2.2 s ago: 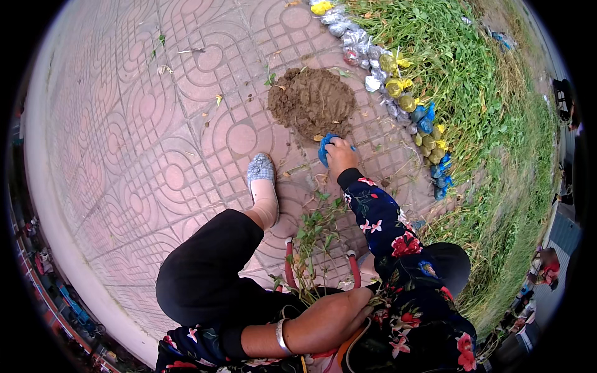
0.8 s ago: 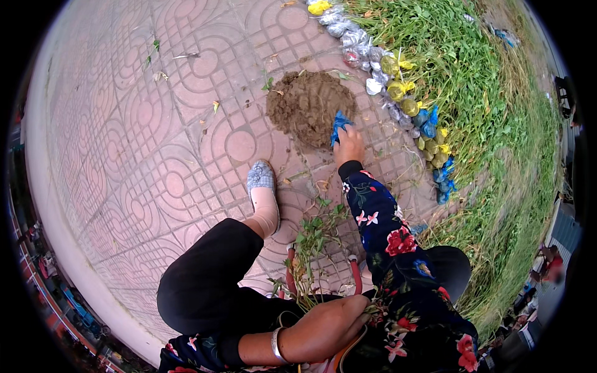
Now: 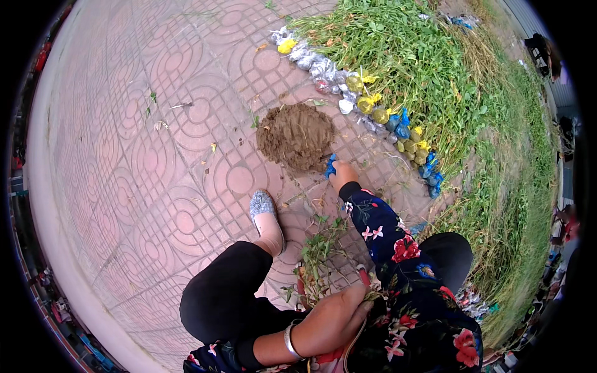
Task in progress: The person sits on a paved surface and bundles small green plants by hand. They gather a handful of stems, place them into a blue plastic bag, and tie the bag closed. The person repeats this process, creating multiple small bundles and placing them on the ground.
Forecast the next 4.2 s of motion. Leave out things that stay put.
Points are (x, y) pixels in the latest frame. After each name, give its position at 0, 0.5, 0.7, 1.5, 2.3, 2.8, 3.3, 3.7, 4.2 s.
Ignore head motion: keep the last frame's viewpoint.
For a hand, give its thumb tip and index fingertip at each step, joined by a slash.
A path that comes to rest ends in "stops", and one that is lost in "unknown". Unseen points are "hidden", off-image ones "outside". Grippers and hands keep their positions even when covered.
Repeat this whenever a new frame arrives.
blue plastic bag: (330, 167) (335, 165) (345, 172) (444, 247) (453, 255) (454, 254) (452, 256) (446, 254) (445, 264)
bunch of green plant stems: (319, 256) (323, 270) (326, 271) (376, 277) (384, 252) (378, 252) (394, 251) (387, 258) (380, 261)
small clump of brown mud: (324, 162) (335, 147) (345, 151) (455, 225) (463, 240) (462, 237) (459, 238) (449, 235) (451, 243)
left hand: (369, 307)/(361, 300) (378, 294)/(370, 290) (372, 282)/(366, 278) (411, 244)/(411, 226) (439, 255)/(453, 250) (436, 249)/(449, 248) (440, 261)/(455, 257) (437, 258)/(448, 252) (434, 254)/(444, 247)
right hand: (333, 173)/(335, 170) (343, 149)/(337, 136) (365, 148)/(346, 137) (468, 240)/(462, 216) (473, 256)/(471, 227) (465, 255)/(469, 230) (460, 253)/(463, 232) (444, 261)/(450, 229) (449, 273)/(452, 242)

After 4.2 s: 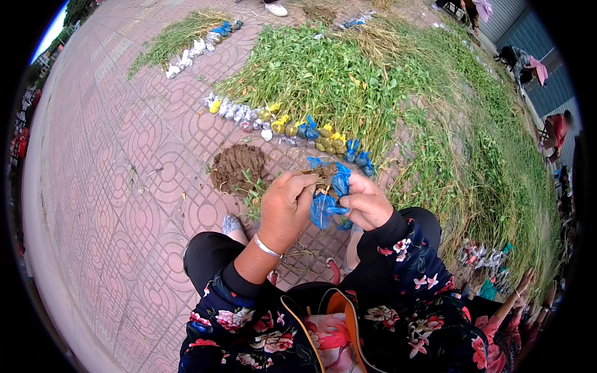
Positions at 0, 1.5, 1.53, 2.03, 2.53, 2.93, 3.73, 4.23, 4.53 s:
blue plastic bag: (332, 194) (329, 192) (329, 192) (331, 192) (333, 181) (333, 180) (338, 179) stops
bunch of green plant stems: (256, 199) (259, 204) (259, 204) (260, 206) (254, 205) (249, 202) (260, 203) (263, 206) (267, 209)
left hand: (308, 187)/(312, 178) (313, 195)/(314, 187) (313, 195)/(314, 188) (310, 191)/(312, 184) (305, 189)/(308, 181) (308, 189)/(312, 182) (327, 205)/(326, 190) (328, 202)/(324, 187) (329, 203)/(325, 194)
right hand: (343, 201)/(326, 174) (327, 196)/(322, 167) (327, 196)/(322, 168) (343, 180)/(328, 169) (348, 177)/(330, 165) (346, 178)/(330, 167) (340, 186)/(331, 172) stops

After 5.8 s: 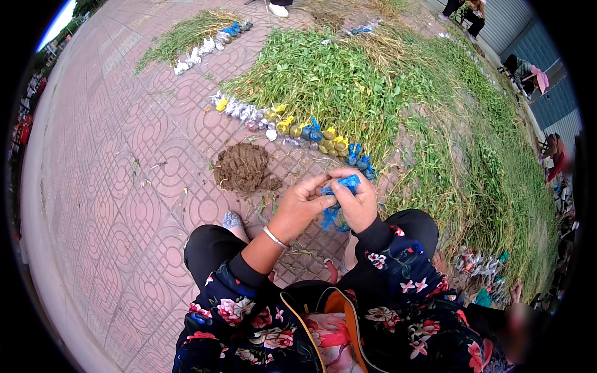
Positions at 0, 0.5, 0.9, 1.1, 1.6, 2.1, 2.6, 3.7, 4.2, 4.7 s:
blue plastic bag: (341, 188) (339, 188) (336, 191) (332, 204) (332, 204) (325, 191) (330, 198) (332, 192) (337, 185) (327, 183)
bunch of green plant stems: (269, 207) (267, 206) (269, 206) (273, 206) (275, 208) (283, 221) (302, 237) (306, 236) (303, 239) (308, 237)
left hand: (335, 198)/(335, 177) (329, 196)/(332, 189) (329, 195)/(332, 194) (334, 204)/(335, 204) (329, 205)/(329, 194) (319, 191)/(321, 185) (320, 193)/(327, 194) (318, 193)/(323, 184) (327, 204)/(329, 181) (317, 196)/(315, 185)
right hand: (335, 186)/(333, 176) (340, 184)/(334, 160) (349, 184)/(344, 177) (338, 194)/(338, 193) (333, 195)/(336, 193) (333, 181)/(329, 172) (323, 200)/(324, 177) (323, 183)/(330, 176) (326, 180)/(334, 175) (316, 175)/(326, 171)

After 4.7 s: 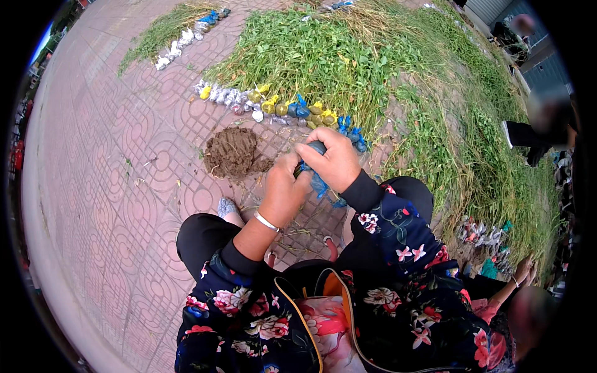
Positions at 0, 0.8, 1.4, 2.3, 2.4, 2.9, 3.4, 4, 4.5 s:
blue plastic bag: (314, 157) (287, 140) (292, 142) (252, 125) (254, 124) (290, 141) (293, 143) (295, 146) (302, 148)
bunch of green plant stems: (299, 215) (288, 197) (284, 200) (275, 184) (276, 183) (303, 207) stops
thin dry straw strand: (330, 197) (311, 155) (316, 159) (326, 188) hidden hidden hidden hidden hidden
left hand: (306, 171)/(302, 160) (288, 155)/(293, 149) (286, 156)/(288, 148) (255, 136)/(259, 133) (258, 137)/(262, 134) (289, 152)/(297, 151) (291, 153)/(300, 156) (293, 154)/(300, 157) (302, 159)/(308, 162)
right hand: (301, 149)/(312, 144) (316, 144)/(317, 149) (320, 162)/(328, 165) (338, 192)/(339, 191) (334, 194)/(332, 189) (322, 156)/(322, 151) (315, 167)/(319, 162) (315, 170)/(316, 166) (312, 167)/(313, 163)

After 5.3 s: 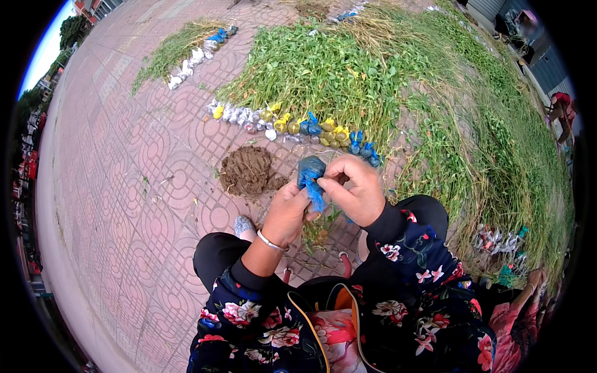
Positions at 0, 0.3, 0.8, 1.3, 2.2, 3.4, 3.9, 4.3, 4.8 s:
blue plastic bag: (312, 173) (312, 175) (305, 174) (303, 171) (324, 188) (307, 167) (304, 167) (302, 168) (300, 169)
left hand: (316, 184)/(319, 186) (313, 182)/(317, 188) (304, 180)/(311, 185) (303, 181)/(310, 183) (315, 198)/(318, 199) (314, 184)/(315, 180) (310, 186)/(310, 176) (316, 190)/(316, 179) (318, 188)/(317, 181)
right hand: (324, 183)/(328, 179) (325, 181)/(327, 177) (319, 191)/(321, 188) (315, 190)/(317, 187) (312, 193)/(307, 165) (302, 175)/(306, 167) (296, 172)/(305, 169) stops

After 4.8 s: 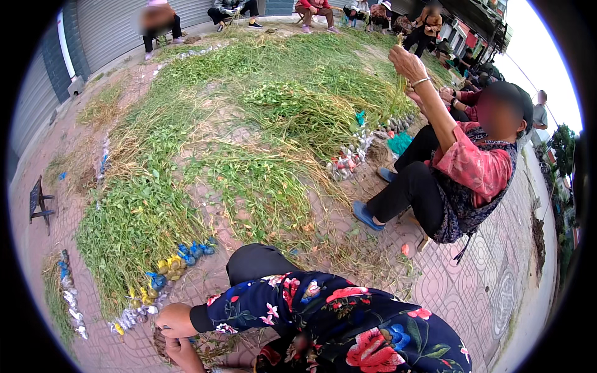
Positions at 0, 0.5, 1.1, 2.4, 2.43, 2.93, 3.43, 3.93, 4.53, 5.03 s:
blue plastic bag: (165, 333) (168, 333) (169, 334) (170, 333) (171, 333) (175, 325) (169, 324) (170, 325) (165, 328) (164, 331)
bunch of green plant stems: (214, 348) (216, 347) (217, 347) (215, 347) (216, 348) (213, 343) (222, 350) (226, 346) (220, 347) (219, 346)

